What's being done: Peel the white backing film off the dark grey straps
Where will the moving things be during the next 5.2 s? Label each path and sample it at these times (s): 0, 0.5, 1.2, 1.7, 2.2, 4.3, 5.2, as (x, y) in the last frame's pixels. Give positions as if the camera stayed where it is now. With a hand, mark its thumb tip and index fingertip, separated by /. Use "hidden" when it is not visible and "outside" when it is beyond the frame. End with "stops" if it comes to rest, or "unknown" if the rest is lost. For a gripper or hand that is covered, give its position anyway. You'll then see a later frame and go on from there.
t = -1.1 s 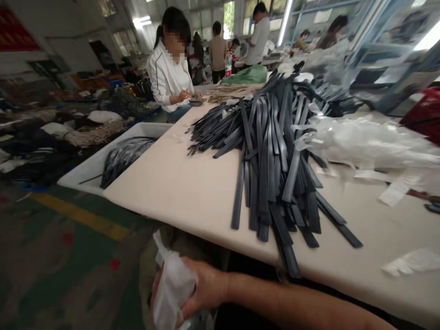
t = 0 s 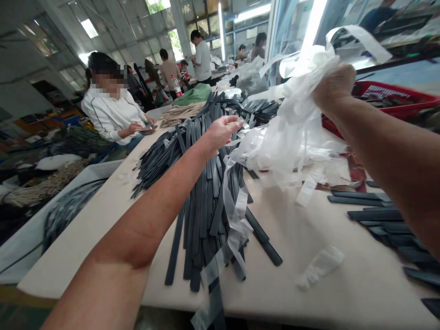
large bunch of white film strips: hidden (276, 166) (277, 163) (210, 172) stops
translucent film sleeve: hidden hidden (251, 227) (250, 254) (248, 289) outside outside
left hand: (241, 124)/(239, 120) (240, 228)/(249, 219) (266, 120)/(267, 112) (206, 190)/(208, 185) unknown

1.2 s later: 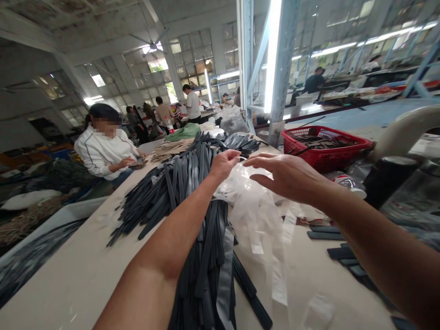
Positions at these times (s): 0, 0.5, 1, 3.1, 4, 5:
large bunch of white film strips: (253, 200) (188, 216) stops
translucent film sleeve: (225, 280) (224, 318) outside hidden outside outside
left hand: (239, 162)/(239, 156) (184, 235)/(187, 228) unknown

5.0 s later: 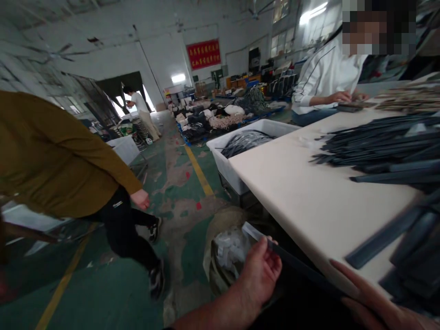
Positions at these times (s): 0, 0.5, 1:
dark grey strap: (309, 273) (317, 275) (336, 290)
translucent film sleeve: (253, 232) (246, 227) (271, 234)
left hand: (263, 239)/(268, 242) (265, 240)/(269, 240) (300, 259)/(305, 261)

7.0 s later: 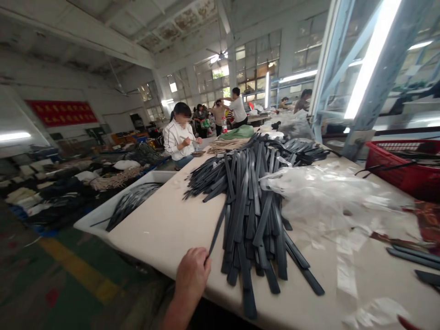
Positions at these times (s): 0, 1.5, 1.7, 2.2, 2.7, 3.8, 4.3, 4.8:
dark grey strap: (217, 231) outside outside outside outside outside outside outside
translucent film sleeve: (375, 313) (375, 313) (375, 313) outside hidden outside (387, 311) (392, 317)
left hand: (205, 258)/(208, 255) (238, 237)/(238, 243) (316, 296)/(315, 281) outside unknown

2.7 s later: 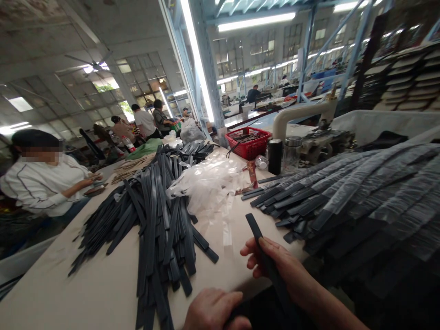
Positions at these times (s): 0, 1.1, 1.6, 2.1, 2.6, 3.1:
dark grey strap: (268, 261) (241, 258) (267, 269) (254, 278) (249, 283) (248, 284)
translucent film sleeve: hidden (243, 299) (229, 243) (231, 245) (229, 247) (223, 249)
right hand: (259, 237)/(248, 247) (236, 262)/(230, 270) (266, 274)/(264, 292) (257, 286)/(262, 307) (259, 297)/(268, 320) (253, 303)/(252, 312)

